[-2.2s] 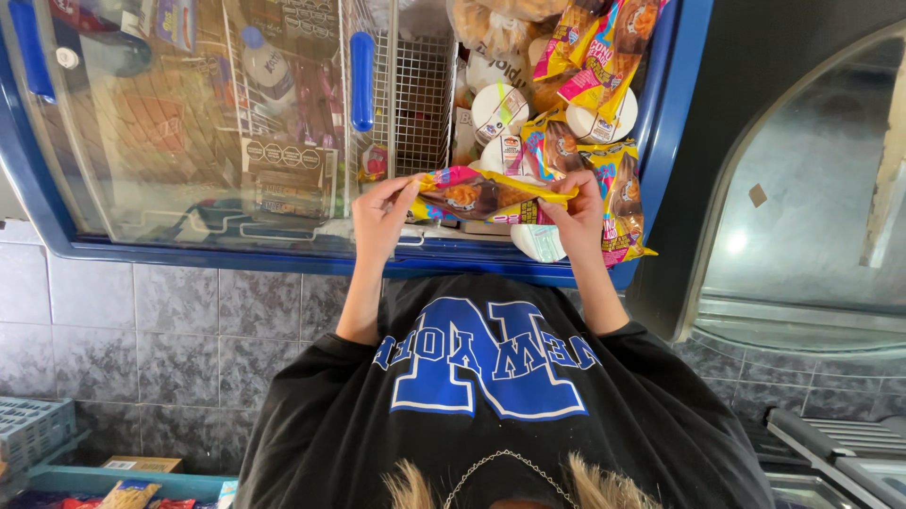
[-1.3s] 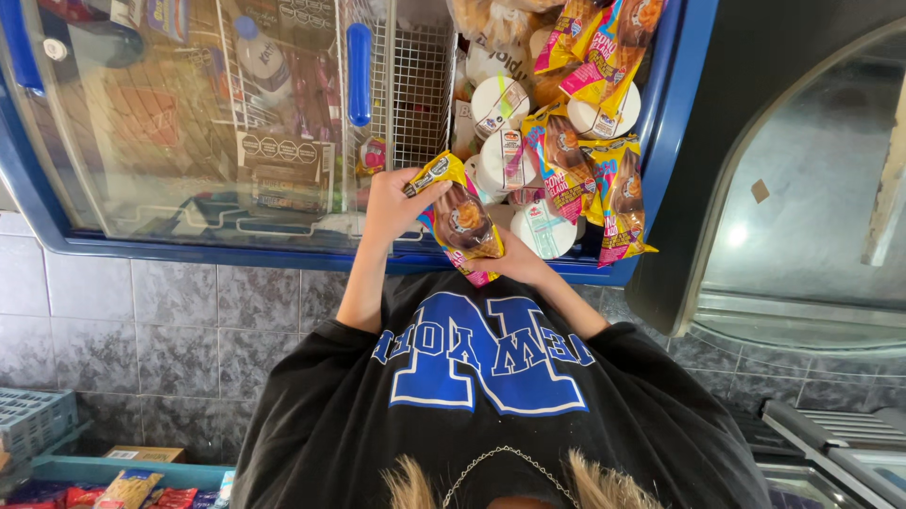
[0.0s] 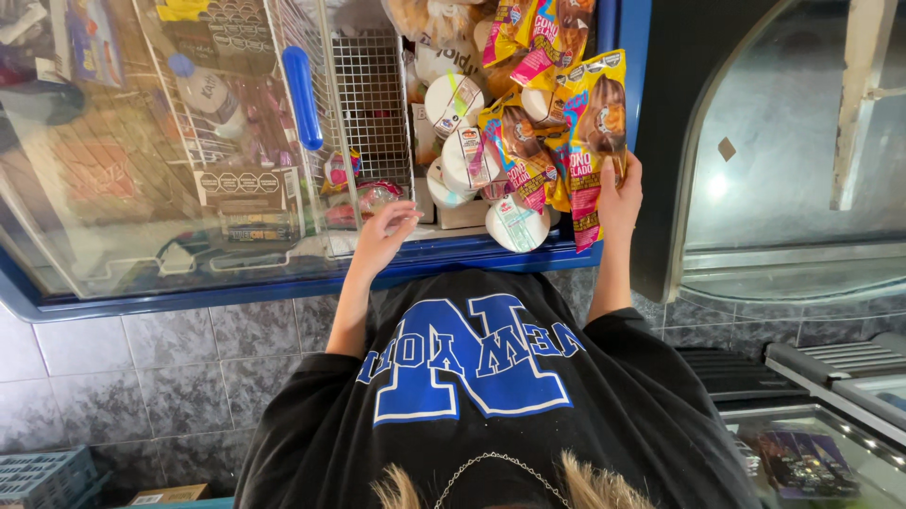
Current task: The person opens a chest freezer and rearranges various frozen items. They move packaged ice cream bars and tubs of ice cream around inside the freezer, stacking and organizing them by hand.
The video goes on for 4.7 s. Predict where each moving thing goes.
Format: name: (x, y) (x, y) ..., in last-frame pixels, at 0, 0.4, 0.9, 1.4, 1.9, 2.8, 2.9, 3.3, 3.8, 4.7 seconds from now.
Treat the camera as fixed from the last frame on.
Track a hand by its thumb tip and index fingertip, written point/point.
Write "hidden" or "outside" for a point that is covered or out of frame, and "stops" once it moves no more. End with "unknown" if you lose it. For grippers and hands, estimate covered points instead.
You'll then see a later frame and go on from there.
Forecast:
yellow ice cream cone packet: (340, 171) (340, 171) (340, 171) (346, 163) (399, 168) (432, 192) (435, 193) (440, 204) (436, 203) (466, 226)
left hand: (419, 227)/(417, 214) (396, 214)/(386, 195) (394, 267)/(391, 240) (394, 266)/(391, 240) (390, 259)/(398, 244) (433, 195)/(408, 165) (441, 200)/(412, 166) (427, 191)/(416, 162) (402, 174)/(408, 177) (435, 215)/(442, 193)
right hand: (607, 165)/(620, 155) (599, 177)/(612, 161) (326, 164)/(350, 180) (325, 152)/(341, 155) (408, 199)/(420, 206) (437, 272)/(441, 227) (442, 262)/(444, 224) (442, 251)/(444, 226) (444, 254)/(445, 221) (470, 270)/(471, 238)

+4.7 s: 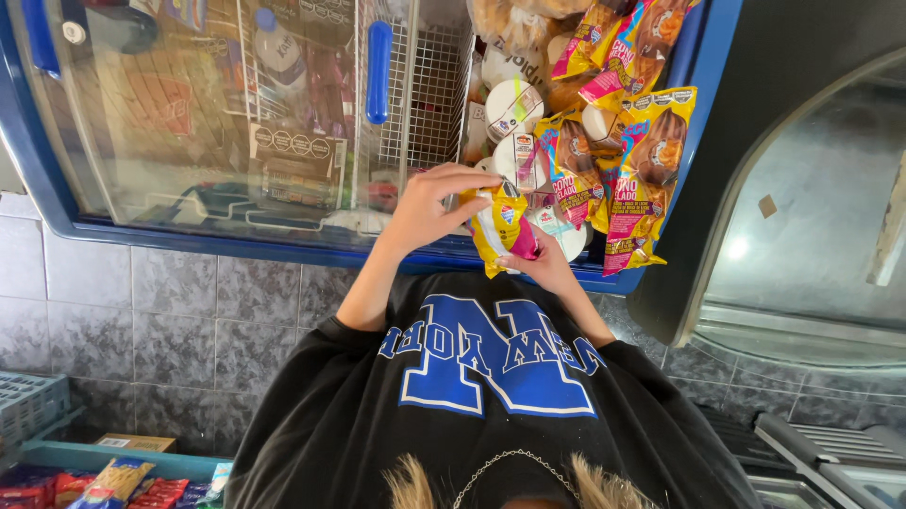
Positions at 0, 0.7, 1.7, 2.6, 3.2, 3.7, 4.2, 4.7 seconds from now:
yellow ice cream cone packet: (503, 226) (487, 217) (468, 156) (470, 198) (489, 165) (422, 115) (374, 162) (373, 151)
left hand: (486, 205)/(497, 184) (464, 170)/(464, 173) (479, 168)/(445, 138) (484, 167)/(478, 167) (416, 171)/(401, 148) (306, 214)/(272, 204) (301, 213)/(277, 201) (298, 212)/(275, 198)
right hand: (498, 270)/(505, 239) (500, 266)/(503, 233) (480, 222)/(499, 185) (475, 252)/(485, 211) (500, 160)/(507, 153) (422, 110)/(426, 116) (365, 165)/(364, 154) (364, 165)/(373, 135)

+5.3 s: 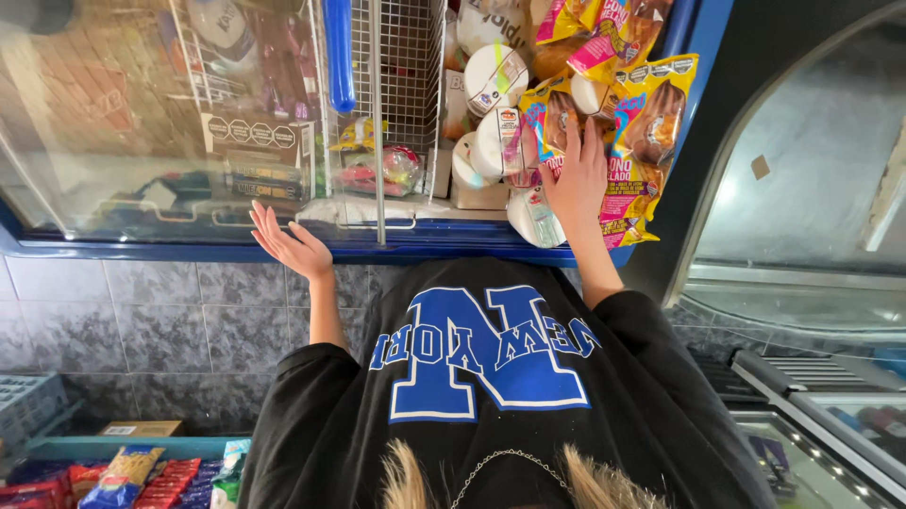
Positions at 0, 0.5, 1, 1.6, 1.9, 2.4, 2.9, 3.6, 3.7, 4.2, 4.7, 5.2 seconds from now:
yellow ice cream cone packet: (552, 127) (550, 127) (494, 163) (496, 186) (517, 179) (528, 181) (528, 165) (426, 97) (409, 102) (389, 135) (376, 129) (386, 135)
left hand: (289, 224)/(266, 208) (456, 196)/(467, 171) (499, 158)/(477, 136) (523, 221)/(498, 170) (503, 253)/(496, 166) (478, 224)/(477, 202) (455, 192)/(450, 181) (311, 222)/(282, 207) (314, 229)/(282, 216) (314, 225)/(284, 207) stops
right hand: (544, 177)/(573, 132) (554, 173)/(565, 128) (503, 220)/(525, 180) (526, 160)/(523, 160) (585, 141)/(565, 150) (627, 139)/(607, 142) (641, 134)/(624, 143) (444, 87)/(453, 97) (409, 88)/(422, 96) (381, 133)/(389, 138) (347, 107)/(372, 110) (350, 160)/(362, 118)

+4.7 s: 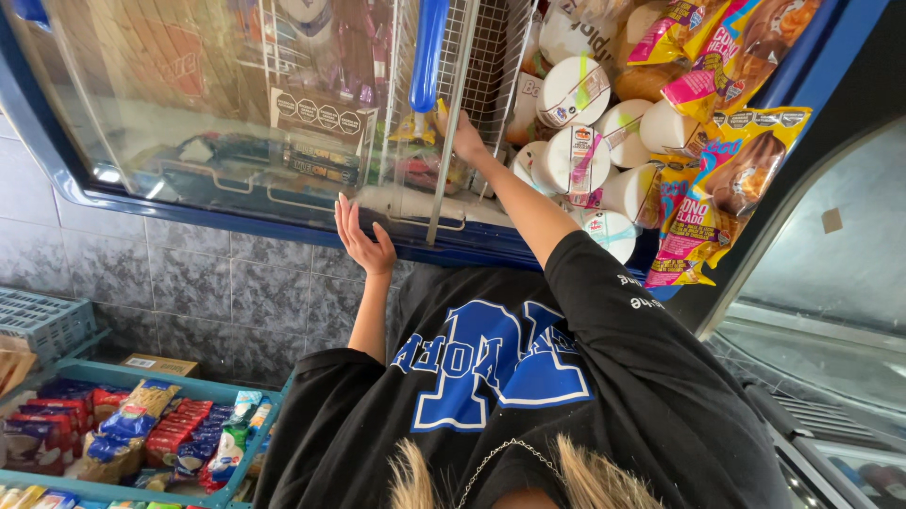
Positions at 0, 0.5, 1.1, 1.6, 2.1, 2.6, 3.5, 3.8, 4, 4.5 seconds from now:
yellow ice cream cone packet: (725, 191) (725, 191) (725, 191) (726, 177) (710, 188) (627, 185) (492, 101) (466, 127) stops
left hand: (375, 222)/(353, 200) (375, 222)/(354, 201) (382, 227)/(362, 207) (396, 227)/(379, 205) (572, 256)/(574, 209) (569, 242)/(566, 226) (491, 199)/(480, 179) (487, 199)/(473, 180) (485, 201)/(474, 180) (481, 204)/(474, 177)
right hand: (424, 106)/(443, 107) (415, 157)/(432, 114) (499, 214)/(495, 196) (736, 170)/(796, 148) (752, 191)/(774, 183) (684, 193)/(699, 184) (501, 119)/(509, 87) (467, 146)/(479, 118) (463, 143)/(474, 130) (446, 167)/(457, 175)

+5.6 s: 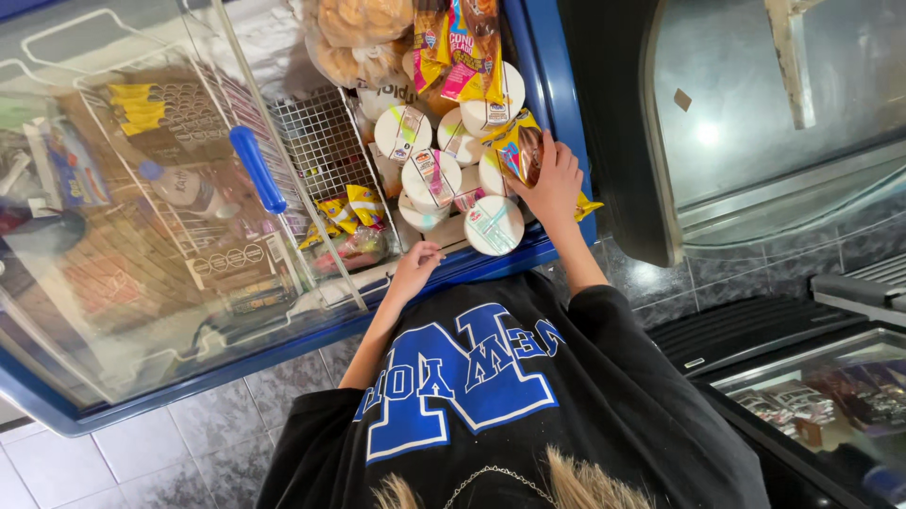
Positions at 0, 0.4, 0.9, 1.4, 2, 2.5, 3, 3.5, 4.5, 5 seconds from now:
yellow ice cream cone packet: (535, 165) (535, 168) (445, 214) (452, 231) (341, 144) (300, 210) (316, 231) (315, 220) (329, 228) (329, 228)
yellow ice cream cone packet: (476, 49) (476, 49) (476, 49) (476, 49) (476, 49) (476, 49) (476, 49) (476, 49) (474, 25) (446, 120)
left hand: (444, 263)/(443, 253) (450, 260)/(450, 250) (451, 224)/(415, 207) (465, 252)/(429, 217) (311, 302)/(278, 294) (325, 312)/(290, 295) (325, 310)/(291, 291) (328, 315)/(298, 295) (326, 316)/(294, 305) (415, 233)/(410, 209)
right hand: (510, 187)/(550, 137) (524, 197)/(555, 154) (457, 247)/(463, 189) (444, 226)/(438, 195) (339, 132)/(339, 124) (266, 154)/(249, 158) (325, 197)/(327, 187) (293, 226)/(304, 217) (465, 51)/(495, 37) (458, 161)/(465, 142)

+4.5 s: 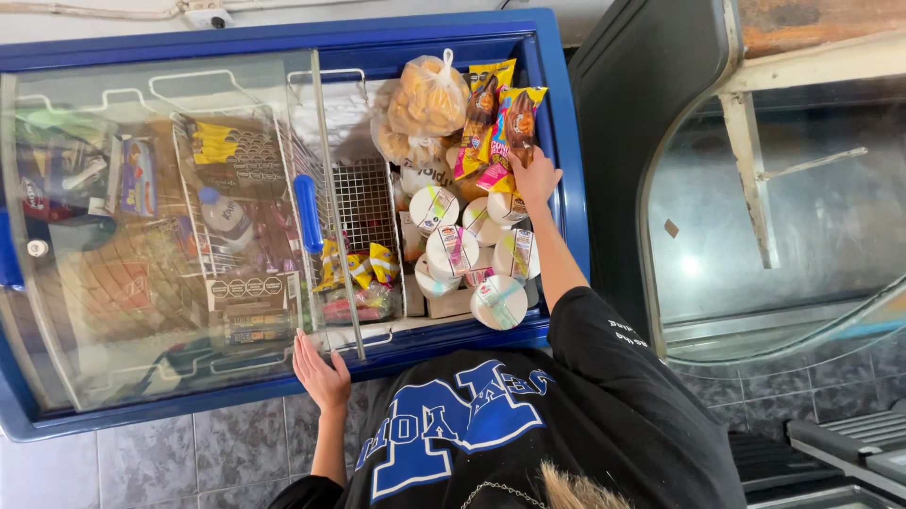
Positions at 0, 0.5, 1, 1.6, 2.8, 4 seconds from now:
yellow ice cream cone packet: (514, 137) (480, 201) (437, 281) (452, 274) (429, 231) (350, 244)
left hand: (333, 352)/(307, 334) (435, 289)/(434, 268) (446, 265)/(427, 244) (460, 283)/(441, 268) (421, 305)/(380, 270) (388, 334)/(387, 326)
right hand: (503, 153)/(528, 149) (484, 235)/(492, 221) (449, 315)/(461, 274) (453, 293)/(455, 261) (445, 206)/(449, 207) (333, 257)/(341, 252)

